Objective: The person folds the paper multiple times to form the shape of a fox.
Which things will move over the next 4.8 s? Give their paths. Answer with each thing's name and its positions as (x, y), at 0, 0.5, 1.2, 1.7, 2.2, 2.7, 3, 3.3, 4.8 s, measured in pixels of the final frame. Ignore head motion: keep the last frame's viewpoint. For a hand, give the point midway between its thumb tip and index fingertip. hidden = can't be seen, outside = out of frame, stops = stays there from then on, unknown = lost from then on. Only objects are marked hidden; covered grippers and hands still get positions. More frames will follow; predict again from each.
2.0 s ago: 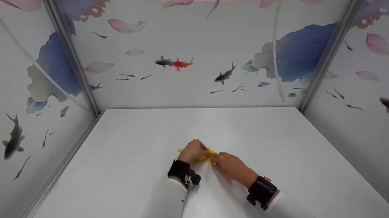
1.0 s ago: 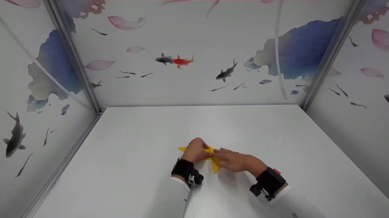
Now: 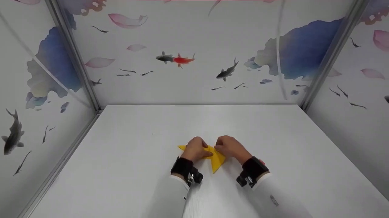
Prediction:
right hand: (218, 149) (216, 147) (223, 152) (225, 154) (221, 152) (217, 148) (222, 151) (227, 156) (219, 148)

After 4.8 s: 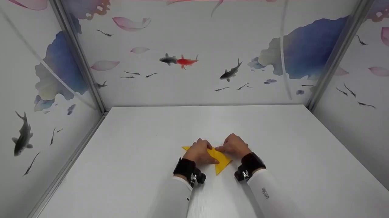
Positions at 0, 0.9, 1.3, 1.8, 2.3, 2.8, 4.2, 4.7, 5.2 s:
left hand: (217, 156) (217, 156) (217, 156) (217, 156) (217, 156) (217, 156) (217, 156) (190, 143) (198, 148)
right hand: (224, 149) (235, 159) (231, 154) (221, 149) (223, 149) (232, 155) (224, 153) stops

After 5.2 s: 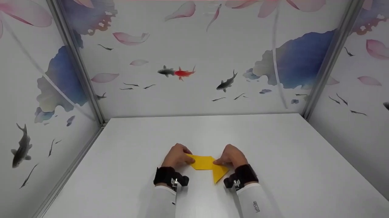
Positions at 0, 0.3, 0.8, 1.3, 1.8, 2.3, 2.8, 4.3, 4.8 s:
yellow origami paper: (208, 164) (209, 164) (213, 167) (216, 168) (215, 169) stops
left hand: (195, 158) (195, 157) (207, 165) (214, 172) (217, 174) (220, 178) (222, 178) (206, 160) (209, 159)

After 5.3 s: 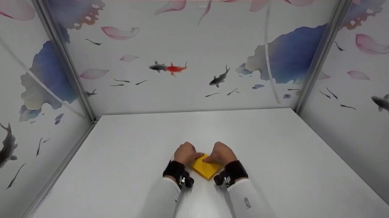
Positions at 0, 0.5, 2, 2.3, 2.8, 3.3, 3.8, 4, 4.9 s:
left hand: (202, 155) (202, 155) (199, 159) (193, 164) (193, 165) (199, 159) (204, 155) (204, 154) (190, 166)

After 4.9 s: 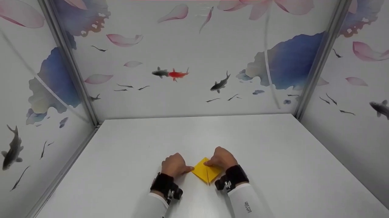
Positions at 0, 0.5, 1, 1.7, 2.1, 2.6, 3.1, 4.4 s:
yellow origami paper: (207, 171) (208, 171) (207, 172) (205, 170) (205, 168) (206, 163) (204, 155) (203, 159)
left hand: (191, 170) (203, 166) (201, 165) (198, 165) (198, 164) (198, 163) (198, 156) (199, 163)

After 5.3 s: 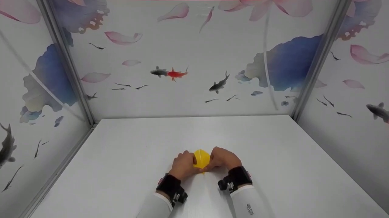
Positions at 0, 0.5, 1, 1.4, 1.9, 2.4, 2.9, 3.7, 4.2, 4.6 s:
left hand: (202, 168) (202, 167) (202, 168) (202, 168) (201, 167) (198, 166) (191, 161) (202, 169) stops
right hand: (212, 169) (214, 168) (221, 161) (225, 158) (209, 170) (210, 170) (209, 170) (210, 171) (218, 163) (221, 160)

